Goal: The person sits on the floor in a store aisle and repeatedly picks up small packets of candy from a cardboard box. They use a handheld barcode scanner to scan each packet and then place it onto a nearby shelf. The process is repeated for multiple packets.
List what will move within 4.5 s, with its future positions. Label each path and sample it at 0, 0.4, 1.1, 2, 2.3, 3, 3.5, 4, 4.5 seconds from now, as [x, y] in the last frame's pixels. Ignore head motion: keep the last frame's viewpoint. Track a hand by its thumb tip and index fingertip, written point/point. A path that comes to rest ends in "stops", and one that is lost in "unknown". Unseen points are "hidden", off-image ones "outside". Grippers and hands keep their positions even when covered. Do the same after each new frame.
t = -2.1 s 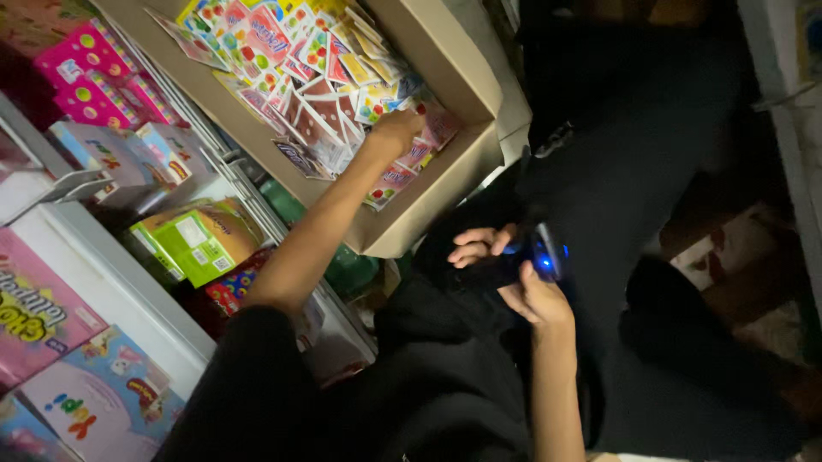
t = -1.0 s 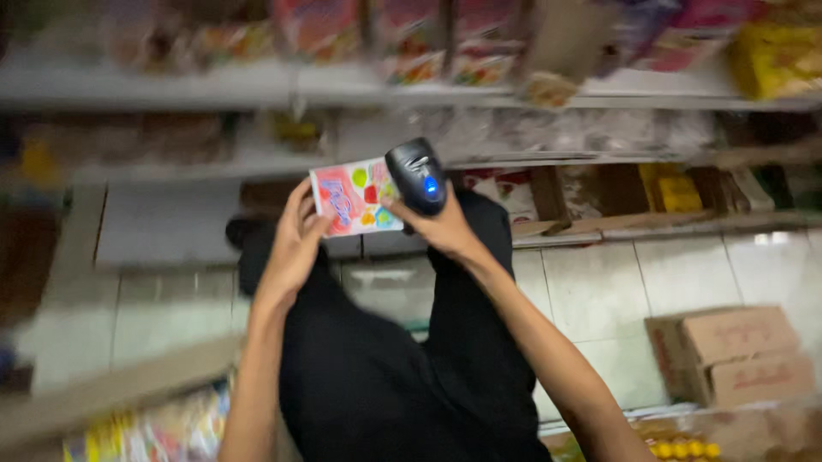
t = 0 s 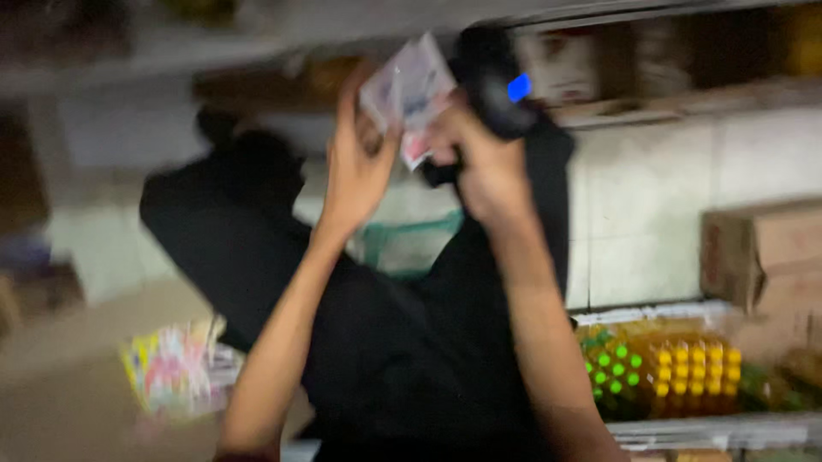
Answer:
black handheld barcode scanner: [493, 85] [424, 179] [355, 164] [457, 79] [469, 35] [496, 34] [487, 32] [473, 39] [478, 32]
pink Nutrijell packet: [408, 96] [352, 142] [332, 143] [387, 108] outside outside outside outside outside
left hand: [398, 130]/[375, 81] [338, 161]/[323, 122] [326, 148]/[308, 126] [378, 167]/[374, 97] outside outside outside outside outside
right hand: [437, 114]/[447, 119] [402, 213]/[429, 219] [345, 190]/[358, 185] [412, 129]/[430, 112] [417, 60]/[399, 65] [442, 64]/[439, 63] [433, 69]/[434, 64] [425, 82]/[446, 74] [432, 71]/[444, 64]

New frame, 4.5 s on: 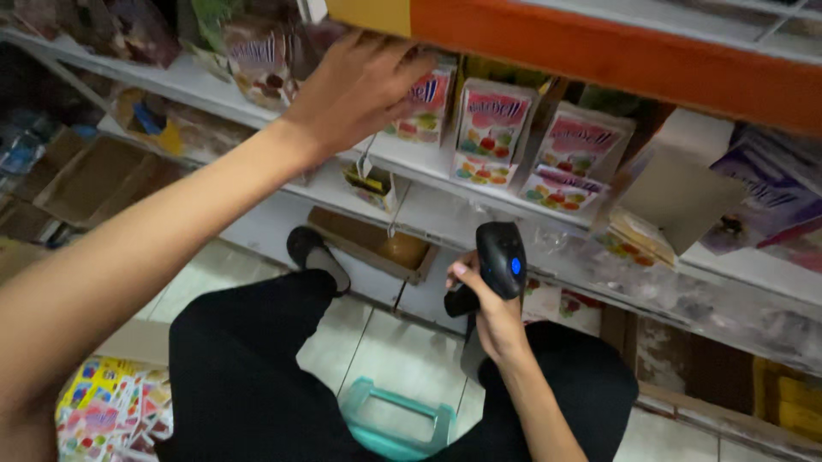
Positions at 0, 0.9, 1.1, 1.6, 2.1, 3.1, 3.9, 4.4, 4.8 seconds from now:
black handheld barcode scanner: [500, 261] [507, 265] [477, 268] [357, 319] [194, 443] [205, 406] [499, 363] [533, 311] [646, 376]
pink Nutrijell packet: [420, 104] [449, 91] stops
pink Nutrijell packet: hidden hidden hidden [251, 443] [251, 443] [243, 435] [407, 359] [505, 358] [582, 402]
left hand: [407, 111]/[425, 62] [421, 287]/[420, 264] [491, 344]/[498, 323] [315, 400]/[327, 387] outside/[129, 456] [241, 426]/[233, 420] [281, 451]/[225, 312] [520, 420]/[549, 377] [558, 418]/[590, 338]
right hand: [458, 270]/[469, 269] [475, 273]/[474, 269] [451, 277]/[458, 271] [353, 350]/[363, 348] [188, 458]/[202, 451] [198, 425]/[213, 418] [443, 386]/[470, 357] [510, 340]/[521, 321] [588, 379]/[622, 364]

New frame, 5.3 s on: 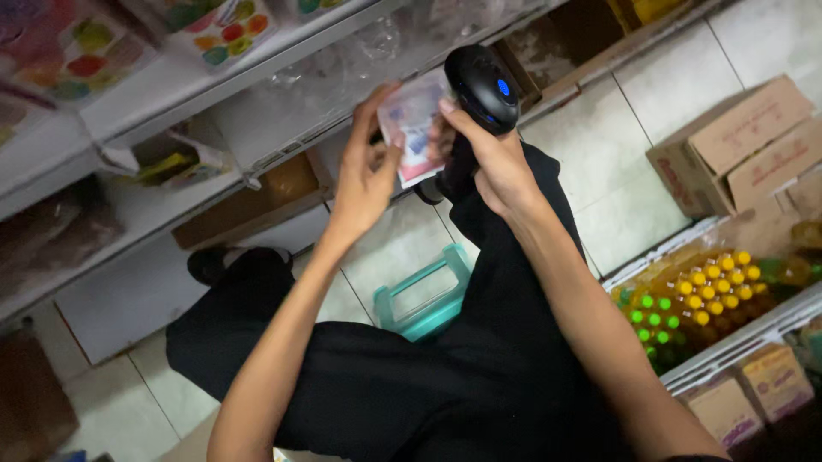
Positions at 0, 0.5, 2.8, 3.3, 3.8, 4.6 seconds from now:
black handheld barcode scanner: [482, 92] [408, 135] [358, 92] [324, 122] outside hidden
pink Nutrijell packet: [417, 126] [366, 111] hidden outside [289, 315] [215, 342]
left hand: [403, 139]/[389, 84] [358, 135]/[346, 89] unknown
right hand: [444, 114]/[440, 122] [384, 163]/[395, 164] [332, 119]/[330, 134] [301, 140]/[299, 152] outside outside

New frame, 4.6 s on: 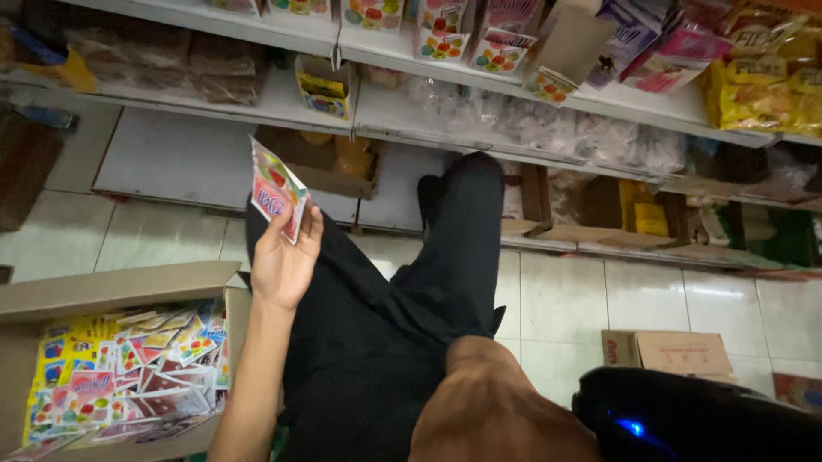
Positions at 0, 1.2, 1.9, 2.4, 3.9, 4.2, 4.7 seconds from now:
black handheld barcode scanner: [687, 417] [415, 171] [263, 30] [372, 224] [460, 316] [463, 335] [436, 296]
pink Nutrijell packet: [277, 189] [358, 182] [191, 190] [267, 205] [380, 312] [402, 292] [366, 267]
small Nutrijell display carton: [299, 6] [299, 6] outside [359, 167] [400, 315] [419, 299] [382, 264]
left hand: [284, 213]/[291, 196] [341, 184]/[344, 168] [194, 208]/[205, 200] [281, 216]/[259, 190] [369, 310]/[362, 278] [318, 295]/[311, 271] [38, 372]/[64, 378]
right hand: outside [392, 180]/[403, 179] [285, 66]/[273, 25] [374, 232]/[365, 203] [433, 330]/[426, 309] [458, 321]/[436, 301] [428, 282]/[408, 263]

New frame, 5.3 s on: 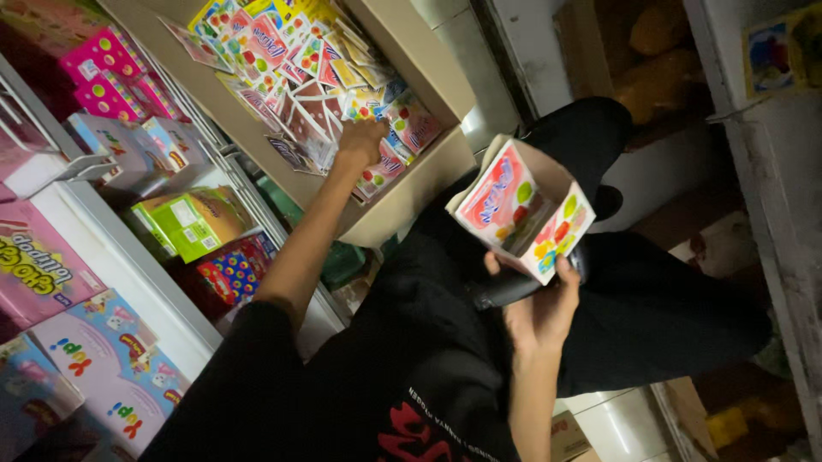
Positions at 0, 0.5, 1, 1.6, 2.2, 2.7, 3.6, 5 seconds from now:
black handheld barcode scanner: [539, 276] [549, 306] [562, 340] [561, 341] [567, 331] [604, 357] [614, 374] outside
pink Nutrijell packet: [501, 199] [577, 212] [587, 243] [598, 277] [617, 277] [614, 293] [613, 304] outside
pink Nutrijell packet: [383, 167] [418, 24] [608, 235] [578, 204] [600, 208] [587, 204] [614, 205] outside
small Nutrijell display carton: [524, 212] [565, 224] [568, 265] [560, 260] [572, 248] [571, 255] [585, 273] [791, 359]
left hand: [374, 149]/[383, 128] [380, 55]/[400, 2] [567, 228]/[615, 188] [560, 198]/[584, 197] [578, 219]/[604, 220] [570, 206]/[597, 209] [592, 208]/[629, 198] outside
right hand: [567, 259]/[545, 225] [605, 292]/[579, 261] [593, 324]/[586, 298] [604, 334]/[589, 303] [608, 335]/[589, 302] [617, 347]/[603, 329] [624, 367]/[606, 339] outside

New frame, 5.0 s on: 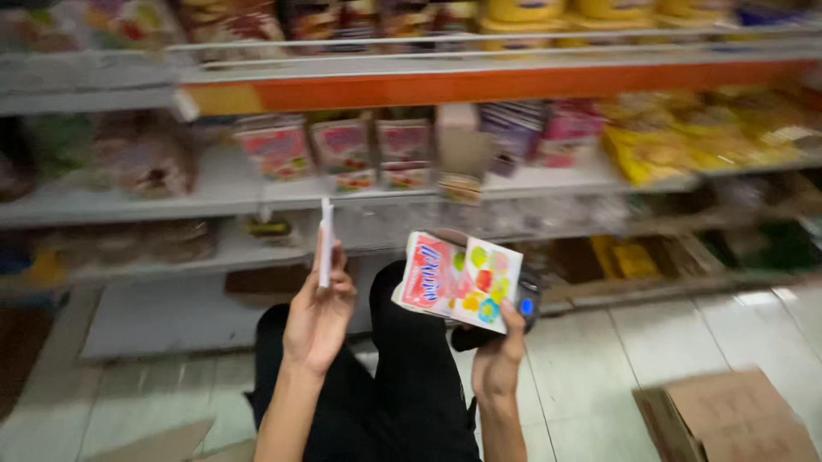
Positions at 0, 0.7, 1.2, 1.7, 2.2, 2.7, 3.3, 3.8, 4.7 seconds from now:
black handheld barcode scanner: [519, 305] [419, 229] [411, 319] [411, 343] [347, 314] [288, 243] [362, 307] [374, 384] [376, 412]
pink Nutrijell packet: [434, 276] [319, 270] [323, 310] [327, 347] [305, 267] [195, 208] [181, 148] hidden hidden
pink Nutrijell packet: [326, 243] [212, 272] [299, 325] [270, 375] [204, 408] [217, 282] [185, 225] [313, 377] [341, 367]
small Nutrijell display carton: [460, 281] [374, 263] [368, 330] [375, 351] [345, 275] [241, 229] [218, 167] [218, 167] hidden
left hand: [318, 269]/[322, 230] [213, 289]/[120, 270] [307, 332]/[259, 289] [265, 390]/[247, 373] [198, 370]/[207, 354] [234, 235]/[207, 224] [188, 200]/[123, 194] [320, 390]/[297, 336] [318, 377]/[324, 353]
right hand: [506, 306]/[492, 287] [400, 251]/[379, 237] [395, 330]/[384, 318] [394, 356]/[394, 340] [366, 276]/[332, 283] [269, 256]/[276, 244] [338, 331]/[323, 330] [336, 412]/[351, 386] [357, 434]/[378, 434]

